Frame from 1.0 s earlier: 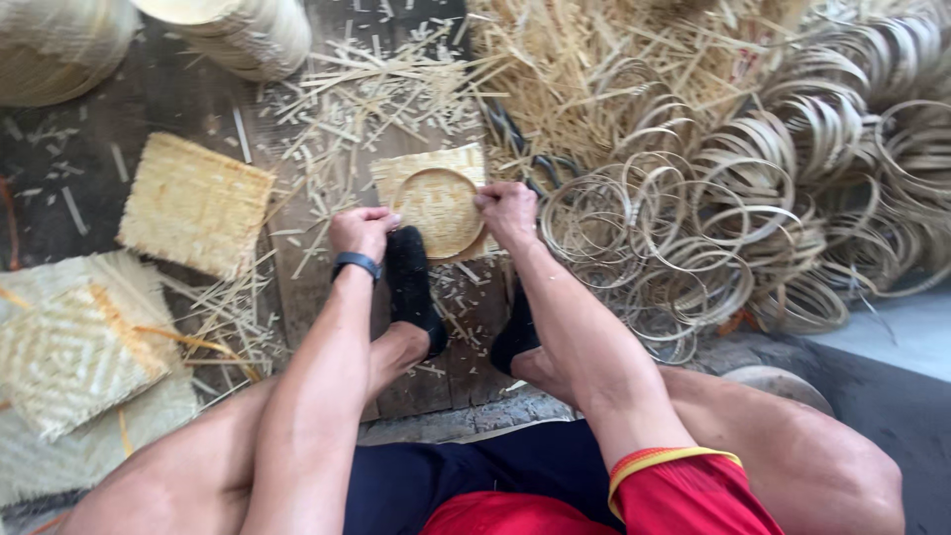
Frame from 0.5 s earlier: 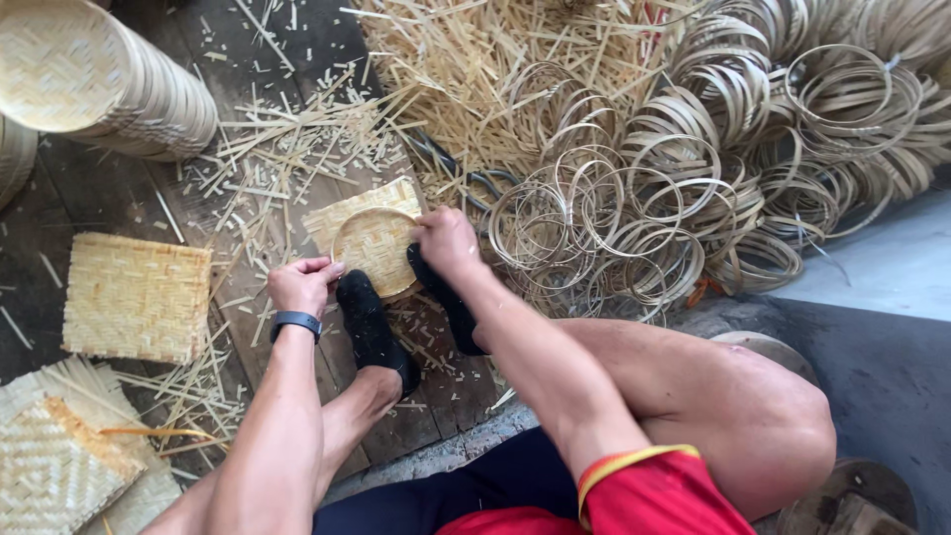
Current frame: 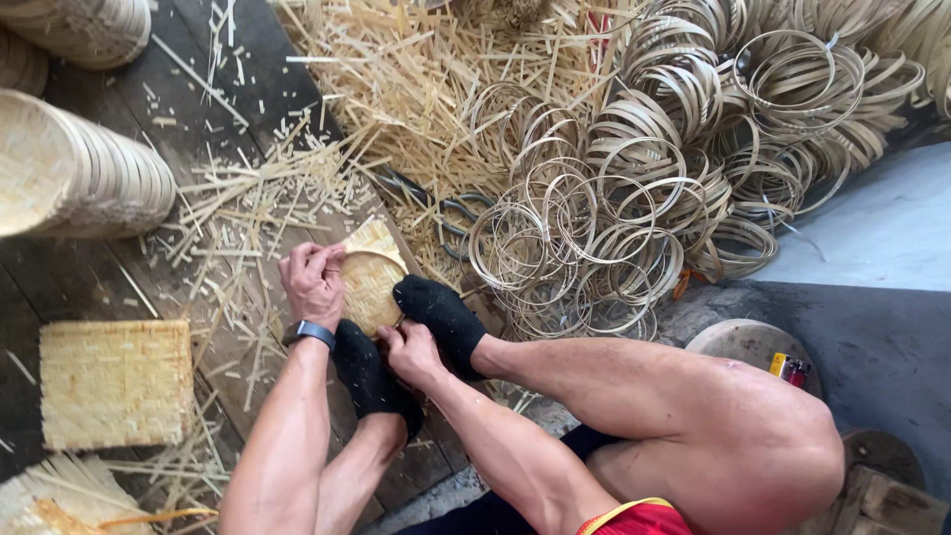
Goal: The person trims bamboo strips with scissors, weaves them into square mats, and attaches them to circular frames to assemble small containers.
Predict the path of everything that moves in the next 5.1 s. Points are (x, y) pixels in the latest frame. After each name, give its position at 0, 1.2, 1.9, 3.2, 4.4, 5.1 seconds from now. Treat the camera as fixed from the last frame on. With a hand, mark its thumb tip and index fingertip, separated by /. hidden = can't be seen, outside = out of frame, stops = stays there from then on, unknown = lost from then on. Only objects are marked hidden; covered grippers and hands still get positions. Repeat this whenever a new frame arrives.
small woven bamboo mat: (367, 282) (363, 277) (349, 288) (352, 297) (346, 293) (356, 282)
large metal scissors: (435, 211) (435, 211) (435, 211) (435, 211) (476, 246) (443, 250)
left hand: (344, 253)/(339, 248) (340, 235)/(336, 240) (312, 295)/(307, 302) (379, 334)/(382, 330) (383, 305)/(354, 259) (401, 289)/(337, 272)
right hand: (382, 327)/(382, 327) (382, 236)/(384, 239) (301, 259)/(327, 249) (625, 239)/(602, 208) (477, 305)/(465, 282) (454, 251)/(472, 233)

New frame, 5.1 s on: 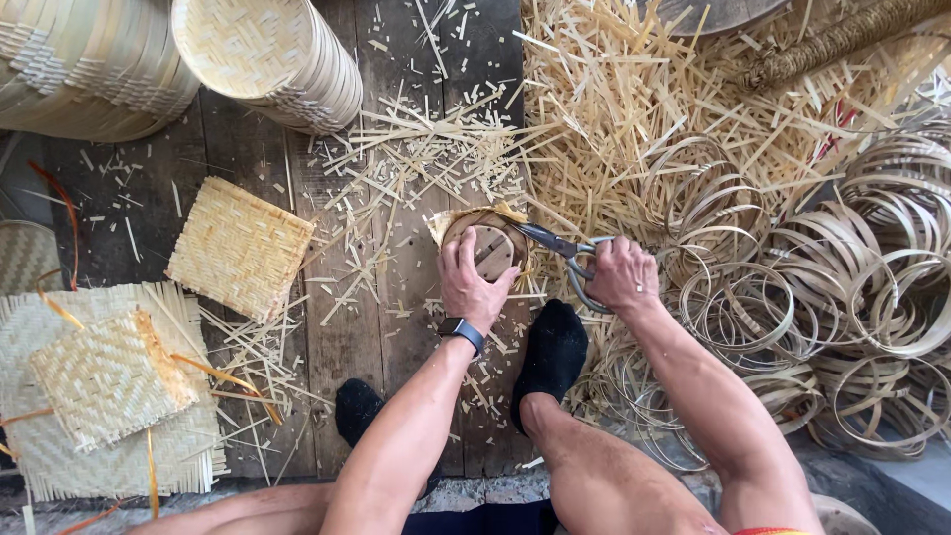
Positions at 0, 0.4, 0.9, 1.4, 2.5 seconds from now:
left hand: (516, 273)/(470, 228) (506, 283)/(482, 232) (517, 285)/(501, 235) (502, 296)/(515, 253) (507, 289)/(506, 250)

